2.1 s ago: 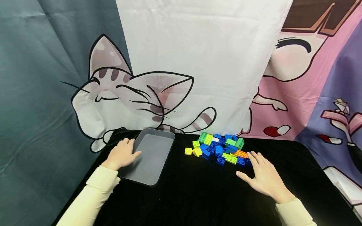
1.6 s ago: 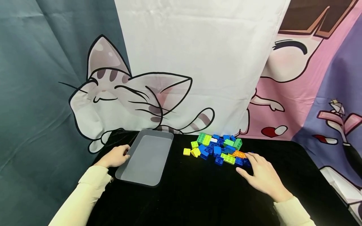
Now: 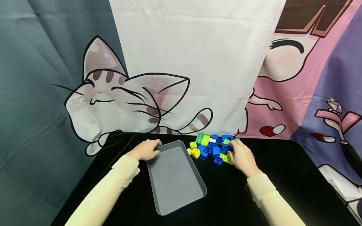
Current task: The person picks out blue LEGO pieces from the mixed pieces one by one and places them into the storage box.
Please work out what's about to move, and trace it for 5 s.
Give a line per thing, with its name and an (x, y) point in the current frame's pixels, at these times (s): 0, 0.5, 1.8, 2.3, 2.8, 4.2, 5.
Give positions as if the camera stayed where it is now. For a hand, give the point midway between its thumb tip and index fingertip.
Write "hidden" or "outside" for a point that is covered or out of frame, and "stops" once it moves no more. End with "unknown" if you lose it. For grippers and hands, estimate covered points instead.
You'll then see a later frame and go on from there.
gray plastic storage tray: (176, 177) (178, 181) (203, 188) stops
light blue toy brick: (230, 148) (228, 147) (213, 173) (206, 185) (202, 197) stops
left hand: (159, 149) (154, 156) (167, 179) (169, 177) (170, 176) (169, 171) (170, 171)
right hand: (229, 149) (230, 148) (214, 174) (205, 181) (217, 172) (249, 166) (244, 163)

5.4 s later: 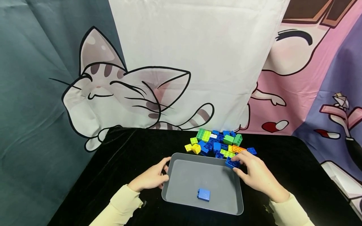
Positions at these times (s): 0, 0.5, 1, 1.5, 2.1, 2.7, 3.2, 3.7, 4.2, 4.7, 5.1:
long blue toy brick: (233, 163) (219, 173) (211, 183) (206, 194) stops
square blue toy brick: (252, 151) (252, 151) (252, 151) (252, 151) (252, 151) (252, 151) (252, 152) (252, 152) (256, 152) (239, 157) (224, 169)
right hand: (233, 167) (220, 177) (211, 188) (206, 191) (212, 186) (228, 170) (243, 155) (250, 154) (254, 152) (237, 157) (221, 171)

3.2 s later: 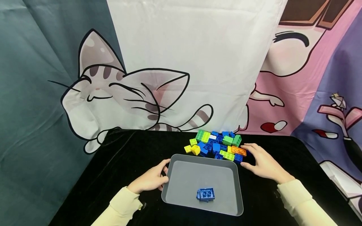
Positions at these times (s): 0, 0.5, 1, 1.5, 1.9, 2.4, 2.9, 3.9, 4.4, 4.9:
square blue toy brick: (251, 152) (251, 153) (255, 152) (239, 157) (224, 170) (210, 186) (209, 188) (205, 192) stops
right hand: (242, 156) (249, 155) (253, 152) (237, 158) (220, 172) (206, 190) (204, 192) (215, 172) (234, 159) (238, 162)

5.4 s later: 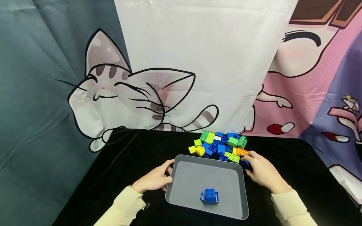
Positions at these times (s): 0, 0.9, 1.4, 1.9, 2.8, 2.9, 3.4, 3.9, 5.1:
square blue toy brick: (245, 164) (248, 165) (239, 172) (226, 185) (236, 206) stops
right hand: (244, 166) (247, 167) (238, 175) (225, 190) (216, 186) (216, 182) (216, 163) (215, 150) (219, 149)

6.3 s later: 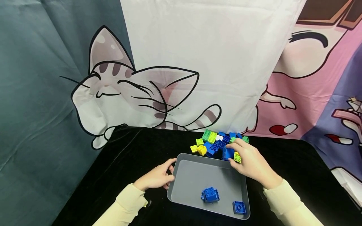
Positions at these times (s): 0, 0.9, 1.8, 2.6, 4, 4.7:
tall blue toy brick: (228, 153) (225, 183) (228, 201) stops
right hand: (228, 155) (225, 186) (218, 192) (217, 171) (222, 155) (224, 159)

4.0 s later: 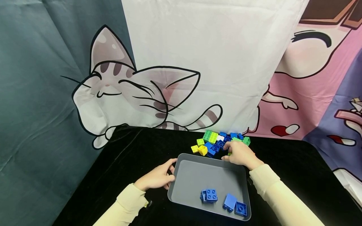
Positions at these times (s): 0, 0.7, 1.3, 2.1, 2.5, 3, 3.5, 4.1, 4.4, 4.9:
square blue toy brick: hidden (227, 157) (228, 155) (229, 155) (228, 166) (224, 183) (214, 182) stops
right hand: (223, 156) (225, 159) (225, 155) (227, 156) (225, 167) (219, 186) (213, 186) (213, 182) (212, 174) (215, 156)

